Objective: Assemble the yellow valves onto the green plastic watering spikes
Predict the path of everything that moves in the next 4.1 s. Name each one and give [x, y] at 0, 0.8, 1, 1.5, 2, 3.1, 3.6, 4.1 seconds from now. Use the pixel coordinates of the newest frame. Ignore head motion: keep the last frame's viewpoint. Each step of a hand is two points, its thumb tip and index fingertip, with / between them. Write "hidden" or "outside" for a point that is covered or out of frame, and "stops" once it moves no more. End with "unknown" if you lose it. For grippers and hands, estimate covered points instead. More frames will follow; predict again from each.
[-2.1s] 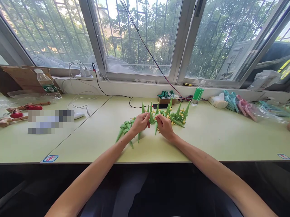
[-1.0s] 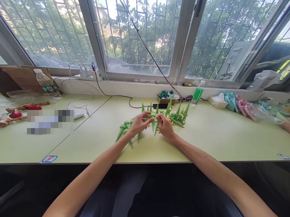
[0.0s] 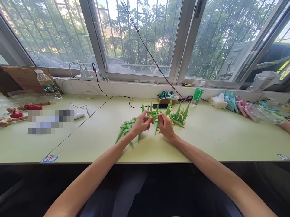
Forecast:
green plastic watering spike: [154, 115] [153, 119] [153, 120] [154, 116] [154, 116] [153, 119] [154, 123] [153, 119]
left hand: [155, 117]/[152, 115] [153, 114]/[152, 115] [155, 117]/[153, 114] [157, 123]/[153, 111] [155, 123]/[155, 112] [154, 114]/[152, 118] [156, 120]/[153, 116] [155, 120]/[153, 114]

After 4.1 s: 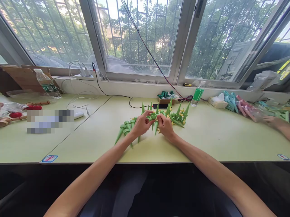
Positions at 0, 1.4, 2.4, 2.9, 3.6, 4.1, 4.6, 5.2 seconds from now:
left hand: [155, 120]/[153, 114] [152, 112]/[153, 116] [157, 123]/[154, 114] [156, 123]/[155, 115] [155, 120]/[156, 115] [155, 114]/[154, 115] [156, 117]/[153, 116] [156, 120]/[154, 117]

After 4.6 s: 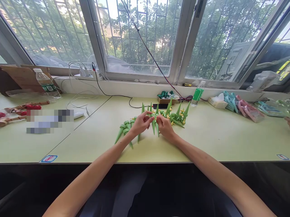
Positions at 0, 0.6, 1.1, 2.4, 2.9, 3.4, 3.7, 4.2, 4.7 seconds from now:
green plastic watering spike: [154, 124] [154, 121] [155, 115] [154, 116] [155, 114] [153, 117] [152, 118] [153, 119] [154, 119]

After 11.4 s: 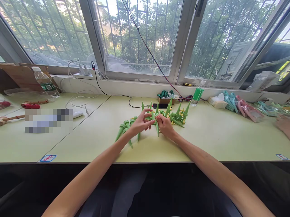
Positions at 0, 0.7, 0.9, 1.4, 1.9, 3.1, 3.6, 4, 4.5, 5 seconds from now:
left hand: [157, 121]/[153, 112] [157, 121]/[153, 112] [157, 121]/[153, 112] [157, 121]/[153, 112] [157, 121]/[153, 111] [155, 121]/[155, 113] [156, 117]/[154, 118] [153, 112]/[153, 118] [155, 115]/[153, 117] [158, 122]/[154, 116]

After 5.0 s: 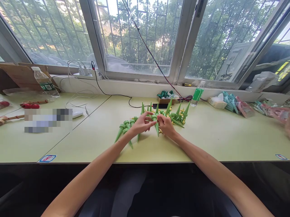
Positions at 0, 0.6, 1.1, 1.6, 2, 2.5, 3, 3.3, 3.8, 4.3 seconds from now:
left hand: [158, 122]/[154, 116] [156, 122]/[155, 115] [157, 117]/[153, 116] [153, 112]/[152, 117] [155, 114]/[153, 118] [157, 119]/[154, 116] [157, 124]/[156, 116] stops

